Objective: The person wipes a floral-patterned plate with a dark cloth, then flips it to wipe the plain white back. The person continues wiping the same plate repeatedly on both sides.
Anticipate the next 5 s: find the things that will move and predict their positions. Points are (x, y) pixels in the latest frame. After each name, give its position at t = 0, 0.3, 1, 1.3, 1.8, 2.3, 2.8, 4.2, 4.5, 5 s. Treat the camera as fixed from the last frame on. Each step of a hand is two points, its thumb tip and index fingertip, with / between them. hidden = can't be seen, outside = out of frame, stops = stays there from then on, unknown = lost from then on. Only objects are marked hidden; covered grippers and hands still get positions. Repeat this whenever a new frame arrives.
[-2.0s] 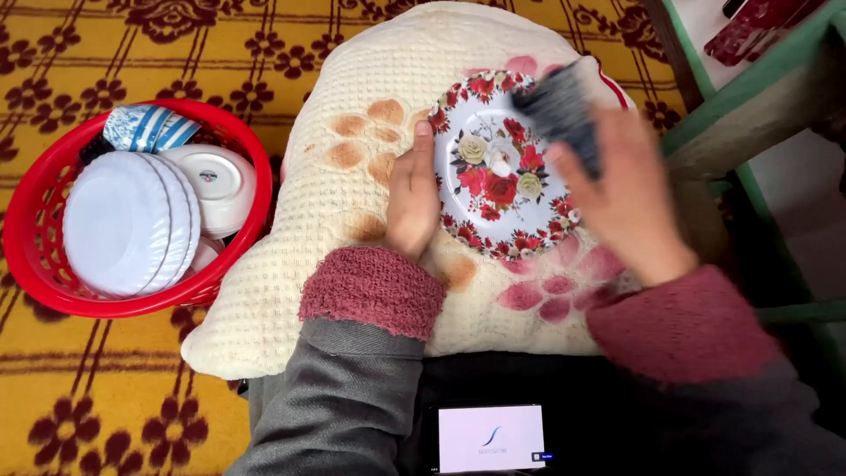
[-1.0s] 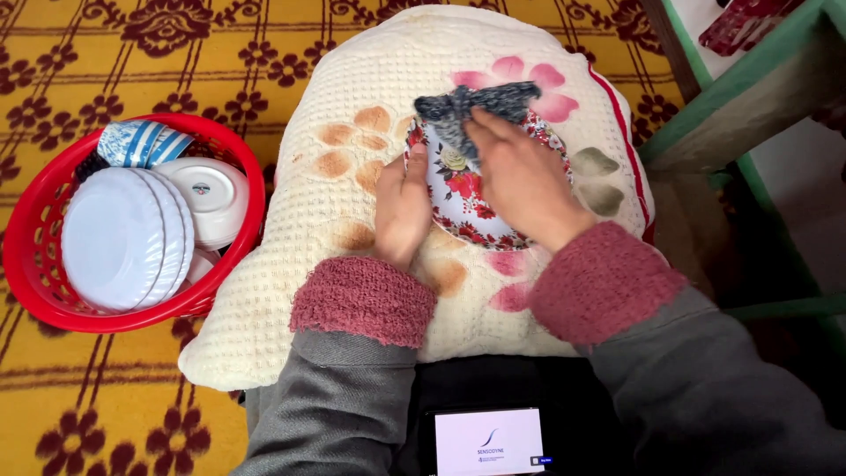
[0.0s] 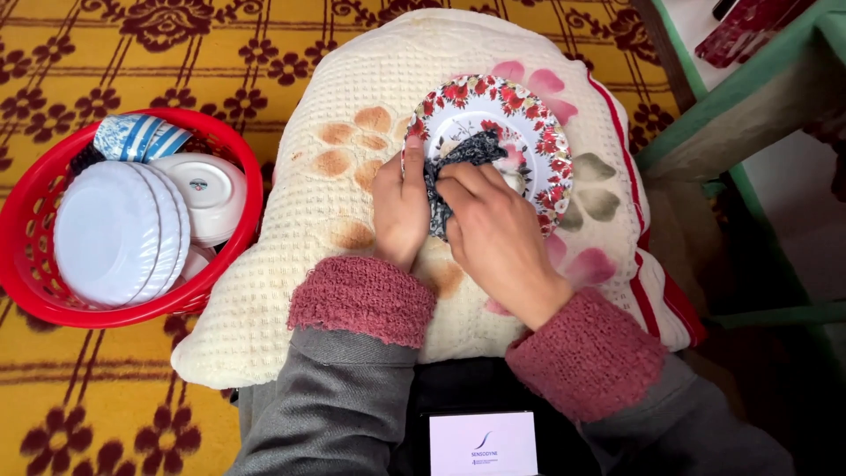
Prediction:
floral plate with white back: (488, 159) (488, 163) (488, 166) (489, 160) (487, 162) (493, 164) (492, 163) (493, 169) (498, 177) (495, 161)
dark grey knitted cloth: (457, 164) (455, 119) (483, 190) (466, 151) (487, 148) (466, 168) (468, 117) (504, 114) (504, 164) (448, 153)
left hand: (410, 139)/(433, 174) (412, 132)/(438, 172) (412, 139)/(437, 170) (412, 133)/(438, 167) (414, 138)/(436, 164) (411, 133)/(442, 172) (417, 137)/(438, 171) (425, 147)/(439, 172) (424, 150)/(443, 179) (420, 140)/(438, 174)
right hand: (459, 215)/(439, 195) (463, 172)/(440, 145) (502, 221)/(492, 197) (446, 204)/(440, 157) (464, 195)/(487, 132) (449, 215)/(447, 164) (487, 147)/(471, 105) (507, 141)/(524, 133) (507, 193)/(523, 185) (448, 170)/(462, 156)

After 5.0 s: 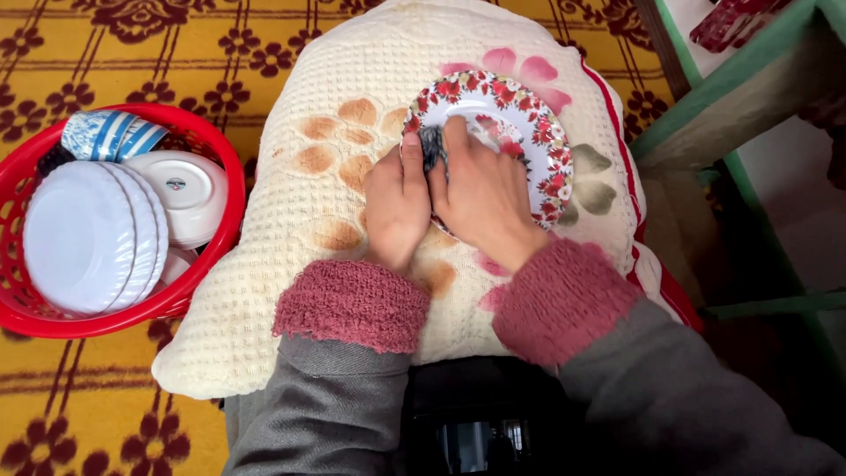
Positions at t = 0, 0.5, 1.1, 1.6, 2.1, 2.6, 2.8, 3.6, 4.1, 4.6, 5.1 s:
floral plate with white back: (486, 155) (485, 165) (489, 160) (486, 155) (482, 155) (477, 154) (481, 155) (487, 160) (486, 162) (486, 167) (491, 173)
dark grey knitted cloth: (436, 147) (498, 129) (449, 180) (450, 174) (477, 135) (470, 112) (441, 142) (422, 141) (427, 113) (462, 99) (487, 111)
right hand: (437, 165)/(452, 150) (503, 154)/(519, 147) (458, 201)/(472, 192) (458, 192)/(472, 185) (483, 158)/(496, 150) (481, 132)/(489, 121) (453, 157)/(463, 147) (428, 164)/(441, 157) (437, 136)/(448, 125) (471, 117)/(485, 108) (495, 136)/(510, 127)

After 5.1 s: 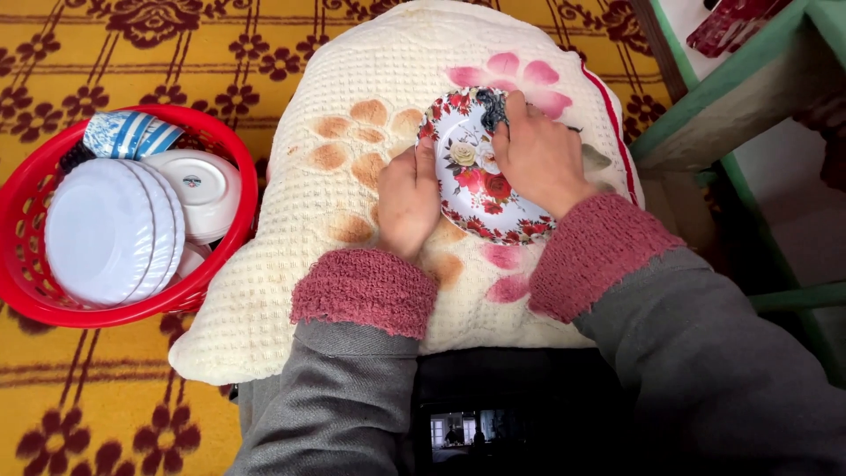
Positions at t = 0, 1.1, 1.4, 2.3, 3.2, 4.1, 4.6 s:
dark grey knitted cloth: (493, 107) (437, 113) (482, 101) (440, 131) (435, 95) (494, 115) (436, 121)
right hand: (501, 131)/(515, 122) (448, 137)/(458, 126) (490, 119)/(501, 107) (451, 150)/(463, 142) (444, 118)/(456, 107) (500, 136)/(511, 129) (450, 144)/(457, 137)

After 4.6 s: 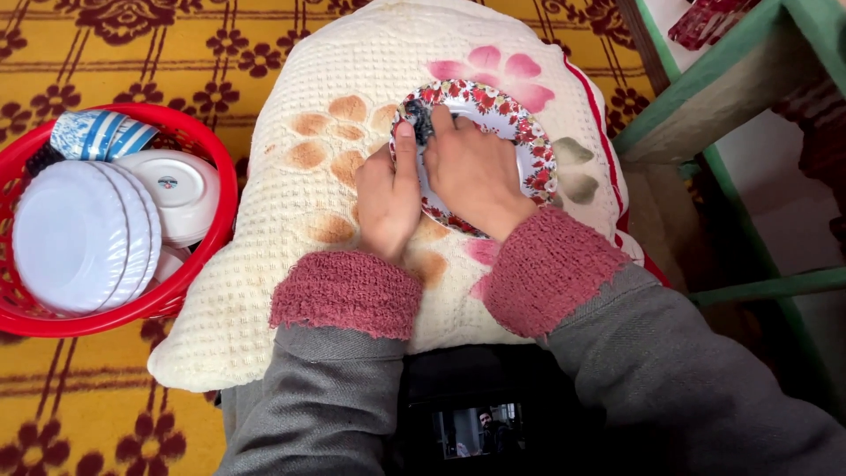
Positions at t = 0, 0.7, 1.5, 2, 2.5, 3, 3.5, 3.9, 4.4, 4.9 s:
dark grey knitted cloth: (419, 119) (411, 92) (393, 106) (413, 127) (466, 88) (433, 150) (438, 142) (477, 98) (469, 138) (427, 171)
left hand: (403, 123)/(420, 170) (397, 134)/(411, 160) (388, 121)/(418, 164) (401, 130)/(418, 164) (403, 138)/(417, 169) (398, 133)/(420, 163) (403, 131)/(420, 164) (405, 141)/(418, 164) (398, 135)/(421, 163) (400, 131)/(419, 161)
right hand: (434, 143)/(441, 135) (422, 112)/(430, 103) (402, 132)/(413, 130) (430, 146)/(435, 144) (477, 104)/(486, 94) (447, 169)/(452, 164) (448, 157)/(461, 156) (485, 117)/(499, 108) (475, 161)/(485, 159) (433, 196)/(440, 190)

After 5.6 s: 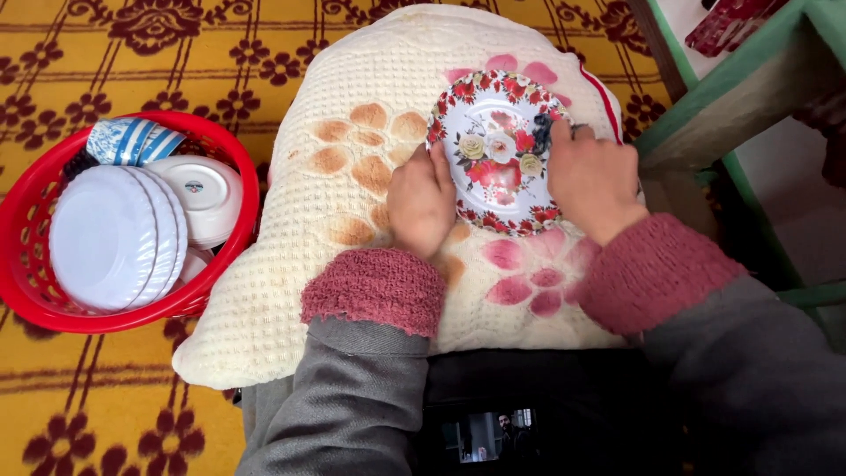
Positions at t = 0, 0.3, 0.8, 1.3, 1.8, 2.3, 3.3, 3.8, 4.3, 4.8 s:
floral plate with white back: (505, 153) (500, 152) (503, 158) (500, 155) (504, 163) (517, 168) (532, 188) (530, 192) (493, 129) (585, 44)
dark grey knitted cloth: (545, 130) (513, 87) (474, 143) (490, 121) (493, 156) (524, 206) (482, 225) (562, 134) (574, 157) (677, 101)
left hand: (436, 143)/(441, 166) (435, 142)/(437, 164) (416, 138)/(437, 167) (431, 139)/(441, 173) (427, 141)/(442, 172) (441, 142)/(447, 173) (451, 140)/(456, 179) (456, 144)/(457, 177) (408, 127)/(424, 149) (417, 128)/(445, 155)
right hand: (563, 156)/(565, 148) (528, 115)/(534, 96) (446, 174)/(447, 164) (495, 143)/(509, 139) (495, 183)/(510, 175) (527, 221)/(541, 216) (464, 246)/(481, 245) (565, 148)/(579, 140) (565, 163)/(568, 154) (675, 110)/(701, 74)

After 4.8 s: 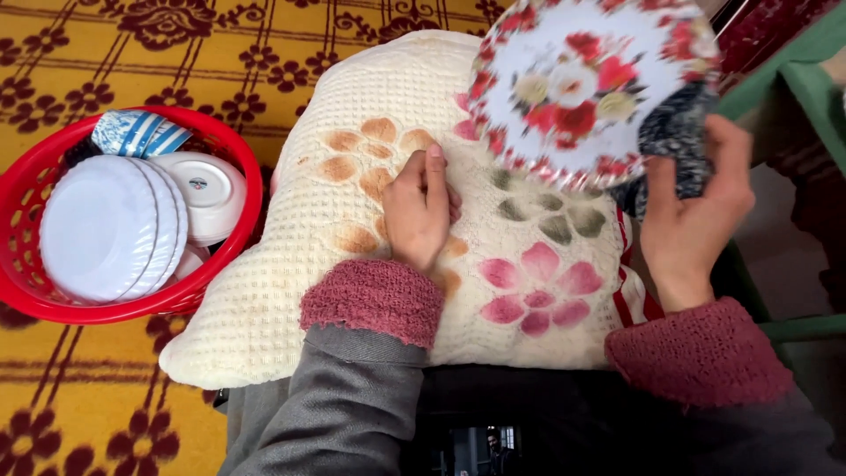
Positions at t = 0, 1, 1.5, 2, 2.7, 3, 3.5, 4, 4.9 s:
floral plate with white back: (592, 87) (479, 194) (469, 185) (473, 204) (471, 187) (471, 201) (469, 202) (476, 189) (474, 190)
dark grey knitted cloth: (671, 145) (523, 152) (446, 172) (502, 150) (470, 153) (460, 126) (495, 176) (460, 131) (479, 192)
left hand: (433, 149)/(455, 175) (452, 161)/(438, 148) (386, 130)/(423, 142) (393, 155)/(412, 158) (378, 137)/(416, 135) (389, 148)/(415, 158) (393, 160)/(416, 158) (385, 127)/(428, 139) (381, 140)/(417, 145)
right hand: (669, 153)/(694, 123) (523, 159)/(515, 118) (381, 232)/(383, 172) (495, 181)/(489, 138) (403, 223)/(401, 160) (434, 168)/(437, 113) (460, 226)/(457, 175) (407, 182)/(397, 134) (398, 274)/(413, 197)

